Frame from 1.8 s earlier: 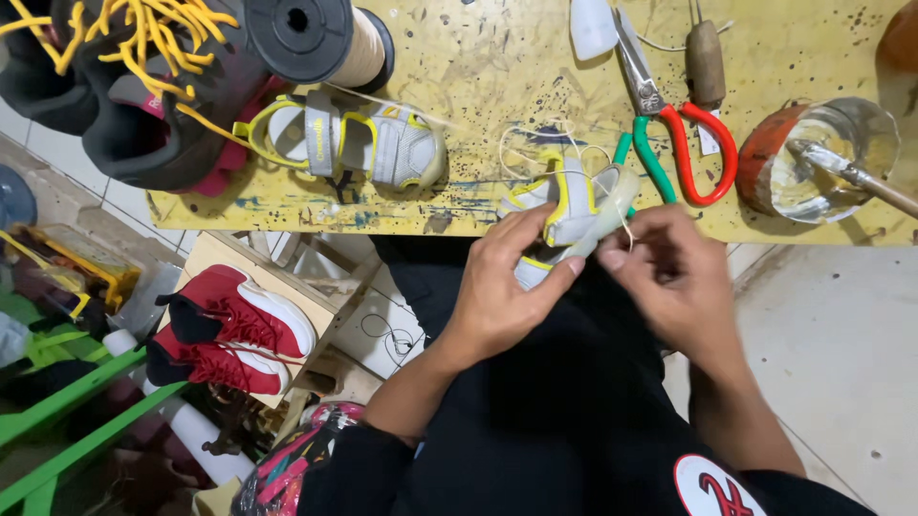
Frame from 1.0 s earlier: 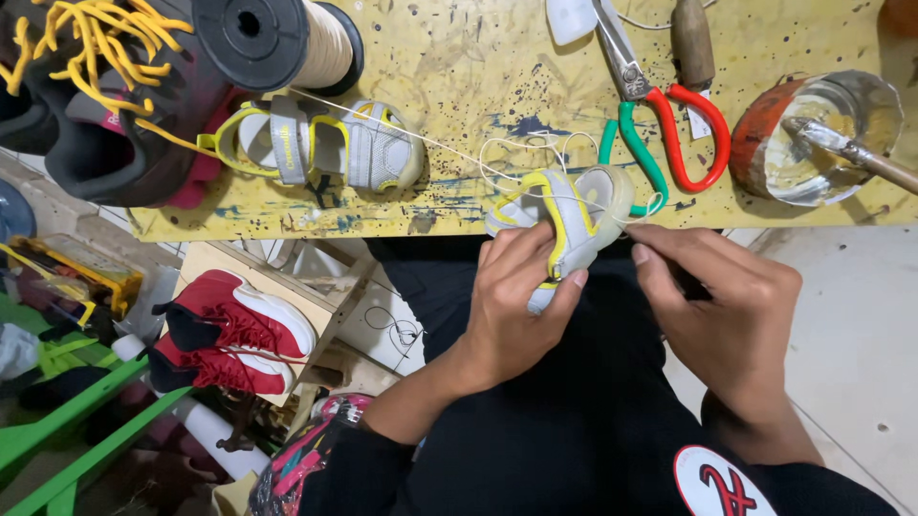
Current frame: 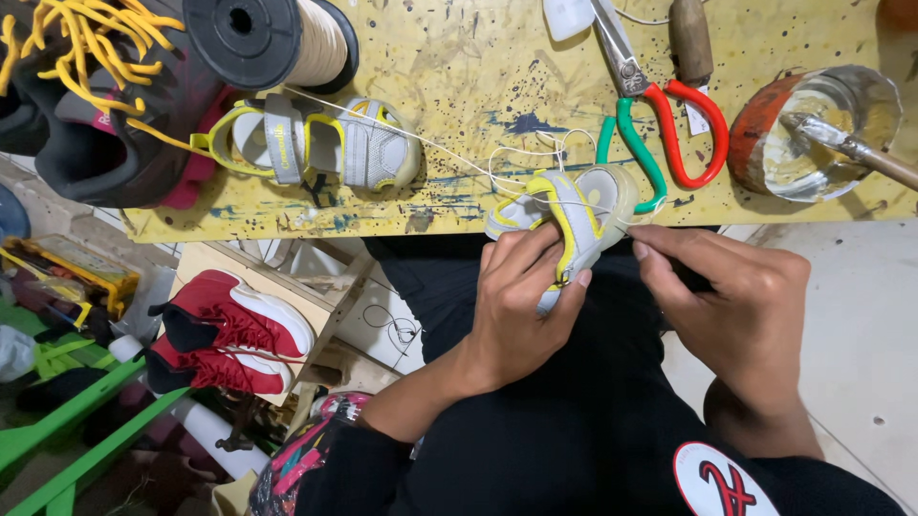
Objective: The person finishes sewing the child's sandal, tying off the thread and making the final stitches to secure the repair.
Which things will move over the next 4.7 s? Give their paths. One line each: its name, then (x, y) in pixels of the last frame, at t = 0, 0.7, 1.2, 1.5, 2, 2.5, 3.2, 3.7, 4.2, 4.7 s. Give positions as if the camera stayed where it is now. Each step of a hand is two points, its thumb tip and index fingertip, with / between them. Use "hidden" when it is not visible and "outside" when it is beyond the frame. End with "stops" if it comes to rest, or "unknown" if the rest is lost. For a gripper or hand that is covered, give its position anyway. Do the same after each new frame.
wooden-handled stitching awl: (683, 271) (689, 264) (691, 263) (691, 267) (692, 265) (682, 267) (674, 250) (666, 243) stops
white sewing thread: (528, 189) (531, 190) (528, 191) (528, 193) (528, 194) (531, 197) (521, 195) (522, 193) (505, 196) (504, 194)
left hand: (583, 269)/(578, 247) (587, 272)/(583, 249) (586, 271)/(576, 255) (587, 271)/(581, 251) (588, 271)/(580, 250) (592, 276)/(588, 255) (589, 274)/(583, 251) (588, 271)/(584, 251) (548, 270)/(578, 242) (555, 248)/(574, 240)
right hand: (646, 238)/(636, 230) (652, 242)/(641, 231) (650, 241)/(639, 231) (651, 239)/(642, 232) (648, 240)/(640, 233) (656, 237)/(643, 231) (630, 225)/(618, 199) (630, 221)/(615, 200) (630, 234)/(644, 199) (630, 221)/(638, 212)

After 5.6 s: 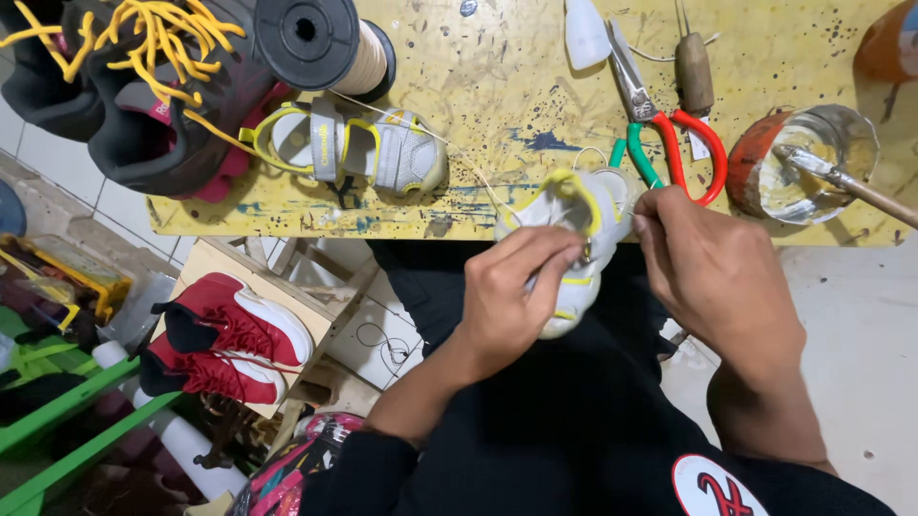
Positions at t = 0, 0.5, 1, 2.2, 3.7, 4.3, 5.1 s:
grey and yellow child's sandal: (581, 247) (580, 249) (585, 240) (584, 239) (576, 245) (559, 245) (580, 236)
white sewing thread: (502, 205) (503, 196) (509, 196) (650, 223) (508, 187) (468, 257) (490, 213)
left hand: (572, 248)/(583, 239) (565, 243)/(572, 241) (589, 266)/(590, 235) (620, 256)/(595, 232) (550, 235)/(583, 188) (426, 240)/(443, 247) (554, 252)/(572, 243)
right hand: (645, 219)/(654, 220) (638, 222)/(648, 222) (637, 219)/(641, 214) (742, 245)/(727, 263) (634, 265)/(705, 184) (585, 243)/(613, 240) (592, 250)/(614, 262)

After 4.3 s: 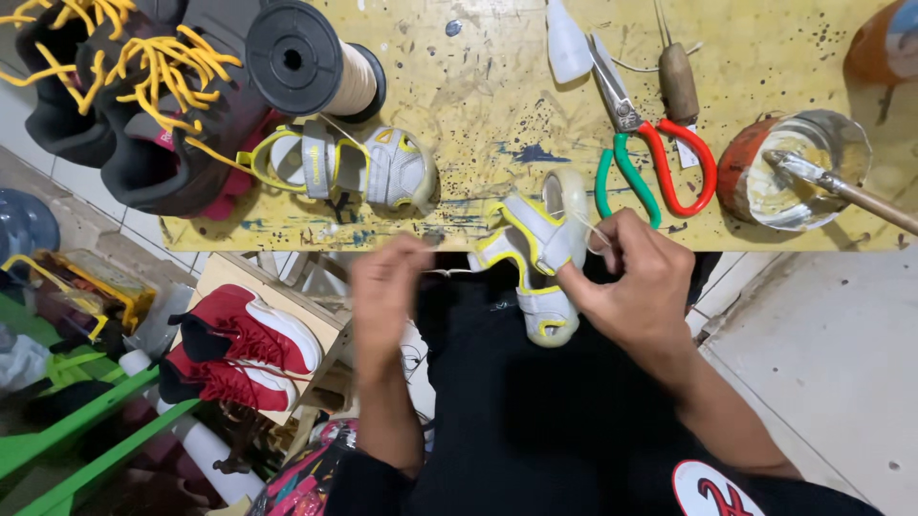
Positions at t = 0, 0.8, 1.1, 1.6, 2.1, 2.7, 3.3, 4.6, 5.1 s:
grey and yellow child's sandal: (545, 258) (561, 250) (555, 247) (552, 249) (559, 253) stops
white sewing thread: (456, 271) (473, 229) (461, 228) (483, 216) (474, 213) (473, 205) (474, 207) (448, 232) (453, 240)
left hand: (417, 255)/(432, 261) (533, 267)/(550, 258) (535, 253)/(537, 233) (490, 229)/(516, 244) (550, 241)/(541, 251) (548, 239)/(557, 243) (552, 236)/(558, 246) (586, 267)/(537, 281) (593, 269)/(553, 278)
right hand: (571, 256)/(597, 253) (576, 262)/(597, 274) (561, 250)/(577, 250) (557, 246)/(611, 206) (560, 253)/(616, 217) (565, 252)/(611, 237) (563, 252)/(617, 232) (622, 268)/(613, 256) (628, 274)/(617, 261)

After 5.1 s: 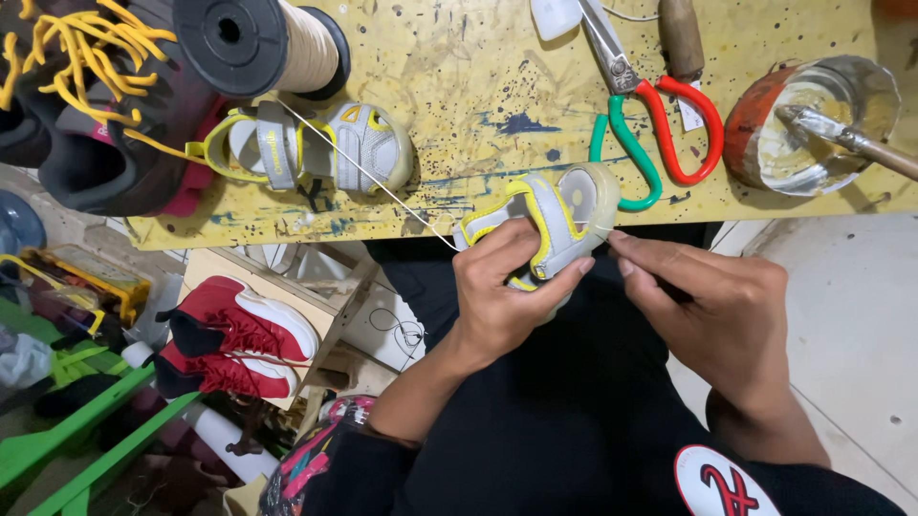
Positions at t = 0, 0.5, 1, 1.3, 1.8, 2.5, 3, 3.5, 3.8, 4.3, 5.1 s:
grey and yellow child's sandal: (554, 232) (556, 232) (554, 232) (553, 232) (556, 231) (564, 229) (569, 229) (568, 229) (568, 231) (570, 234) (583, 234)
wooden-handled stitching awl: (668, 287) (673, 285) (671, 283) (671, 283) (674, 283) (668, 272) (669, 266) (666, 261) (661, 261) (668, 267) (664, 258)
left hand: (589, 254)/(545, 266) (590, 255)/(543, 269) (588, 255)/(543, 267) (588, 254)/(543, 268) (589, 254)/(549, 268) (599, 252)/(581, 264) (604, 252)/(585, 266) (603, 255)/(589, 265) (603, 257)/(587, 267) (566, 254)/(567, 249) (583, 238)/(595, 246)
right hand: (628, 257)/(615, 244) (636, 256)/(620, 246) (632, 257)/(618, 244) (633, 255)/(619, 245) (639, 256)/(620, 242) (647, 244)/(612, 208) (637, 240)/(616, 221) (627, 242)/(617, 223) (631, 242)/(617, 228) (643, 244)/(641, 239) (644, 239)/(650, 238)

